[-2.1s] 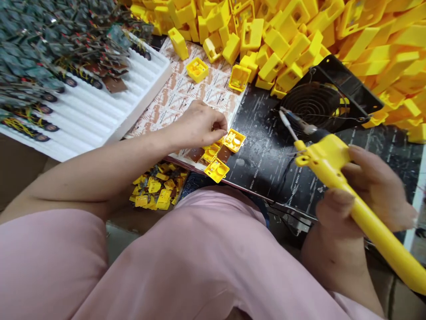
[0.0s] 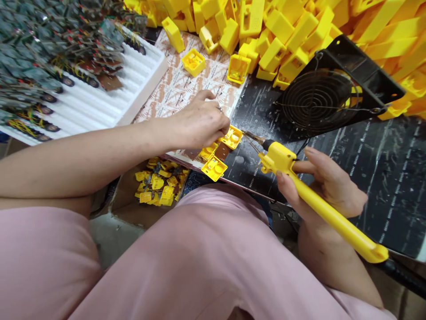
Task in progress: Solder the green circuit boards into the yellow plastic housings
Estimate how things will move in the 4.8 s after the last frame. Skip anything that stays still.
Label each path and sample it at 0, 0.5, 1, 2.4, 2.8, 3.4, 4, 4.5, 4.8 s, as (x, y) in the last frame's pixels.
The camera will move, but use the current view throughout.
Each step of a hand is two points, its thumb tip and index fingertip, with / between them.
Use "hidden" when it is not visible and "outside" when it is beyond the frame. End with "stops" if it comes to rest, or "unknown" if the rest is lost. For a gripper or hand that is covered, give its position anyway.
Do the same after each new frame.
yellow soldering iron: (296, 180) (277, 180) (300, 182) (312, 190) (322, 196) (329, 188) (324, 179) (312, 186) (259, 145)
yellow plastic housing: (238, 69) (238, 69) (238, 69) (238, 69) (238, 69) (238, 69) (243, 63) (242, 151) (240, 154)
yellow plastic housing: (194, 62) (194, 62) (194, 62) (194, 62) (194, 62) (194, 62) (215, 91) (233, 117) (224, 134)
left hand: (220, 131)/(220, 136) (224, 126)/(224, 129) (225, 127)/(226, 130) unknown
right hand: (276, 172)/(311, 150) (260, 166)/(271, 172) (273, 164)/(282, 171) (297, 176)/(325, 166) (307, 181)/(338, 176) (314, 175)/(342, 168) (309, 166)/(324, 160) (283, 177)/(289, 156) (239, 161)/(242, 145)

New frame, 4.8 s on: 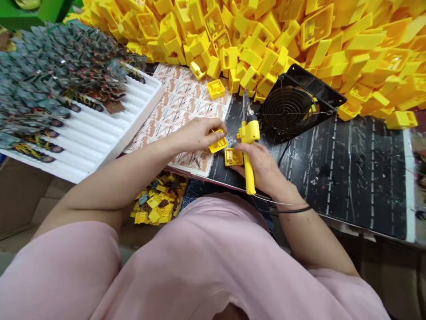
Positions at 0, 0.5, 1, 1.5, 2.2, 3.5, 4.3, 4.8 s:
yellow soldering iron: (249, 149) (272, 164) (242, 151) (259, 158) (263, 155) (259, 152) (225, 147) (286, 182)
yellow plastic housing: (233, 157) (250, 169) (224, 158) (244, 163) (244, 163) (241, 160) (247, 163) (247, 163)
yellow plastic housing: (218, 142) (228, 152) (199, 135) (232, 160) stops
yellow plastic housing: (169, 68) (169, 68) (169, 68) (169, 68) (169, 68) (169, 68) (216, 158) (214, 158)
bunch of green circuit boards: hidden hidden hidden hidden (100, 72) (178, 113) stops
green circuit board: hidden hidden hidden hidden hidden hidden (175, 158) (186, 157)
left hand: (224, 135)/(225, 136) (222, 159)/(224, 150) (202, 141)/(197, 126) (150, 116)/(165, 94) (108, 88)/(113, 78) (179, 106)/(183, 101) (182, 160)/(186, 147) (195, 154)/(197, 158)
right hand: (234, 165)/(235, 150) (245, 175)/(251, 159) (228, 171)/(230, 154) (237, 166)/(241, 151) (246, 160)/(247, 149) (243, 159)/(243, 149) (213, 165)/(208, 151) (275, 187)/(295, 143)

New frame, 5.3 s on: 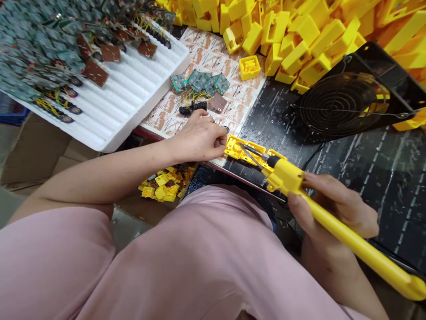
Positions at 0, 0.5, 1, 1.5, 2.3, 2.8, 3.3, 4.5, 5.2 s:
yellow soldering iron: (306, 200) (279, 197) (284, 199) (303, 200) (303, 197) (289, 192) (297, 194) (312, 185) (289, 147)
left hand: (221, 147)/(219, 149) (221, 145)/(218, 146) (220, 146)/(217, 146) (221, 144)/(215, 145) (222, 136)/(224, 137) (226, 139)/(226, 141) (227, 139)/(226, 141) (226, 130)/(227, 133) (218, 104)/(213, 113)
right hand: (285, 187)/(297, 171) (262, 186)/(270, 194) (264, 187)/(272, 194) (280, 186)/(289, 195) (281, 182)/(298, 176) (266, 182)/(280, 183) (270, 179)/(280, 187) (286, 179)/(307, 158) (253, 168)/(263, 146)

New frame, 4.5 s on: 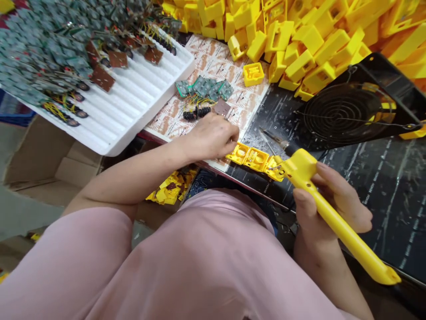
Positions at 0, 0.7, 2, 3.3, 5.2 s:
yellow soldering iron: (316, 194) (292, 155) (375, 209) (382, 195) hidden
left hand: (229, 136)/(230, 139) (222, 111)/(217, 119) (234, 147)/(233, 151) (240, 140)/(235, 142) (236, 155)/(230, 155)
right hand: (290, 187)/(312, 167) (256, 175)/(267, 153) (354, 203)/(405, 174) outside/(370, 179) unknown

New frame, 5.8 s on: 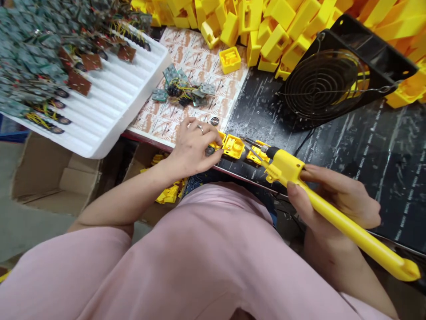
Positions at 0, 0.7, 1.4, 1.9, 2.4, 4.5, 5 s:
yellow soldering iron: (310, 194) (306, 201) (291, 200) (308, 197) (308, 194) (288, 144) (274, 145)
yellow plastic housing: (258, 153) (258, 153) (258, 153) (258, 153) (258, 153) (259, 150) (246, 150)
right hand: (287, 181)/(310, 163) (282, 186)/(297, 165) (270, 189)/(269, 186) (283, 183)/(287, 171) (283, 181)/(301, 168) (259, 160)/(263, 146) (249, 162)/(251, 145)

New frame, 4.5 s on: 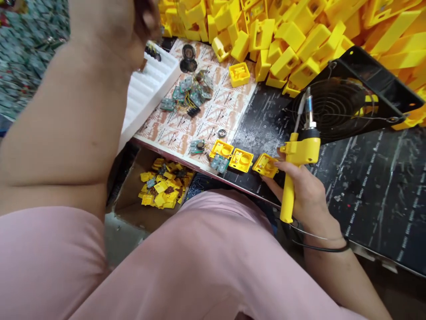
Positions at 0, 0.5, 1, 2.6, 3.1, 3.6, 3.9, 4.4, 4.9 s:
yellow soldering iron: (296, 162) (282, 162) (330, 209) hidden (325, 232) (324, 225) (317, 224) (336, 231) (344, 217)
yellow plastic housing: (266, 165) (253, 165) stops
green circuit board: hidden (222, 127) (229, 148) hidden hidden hidden hidden hidden hidden
right hand: (265, 175)/(272, 163) (255, 176)/(260, 161) (297, 205)/(348, 177) unknown

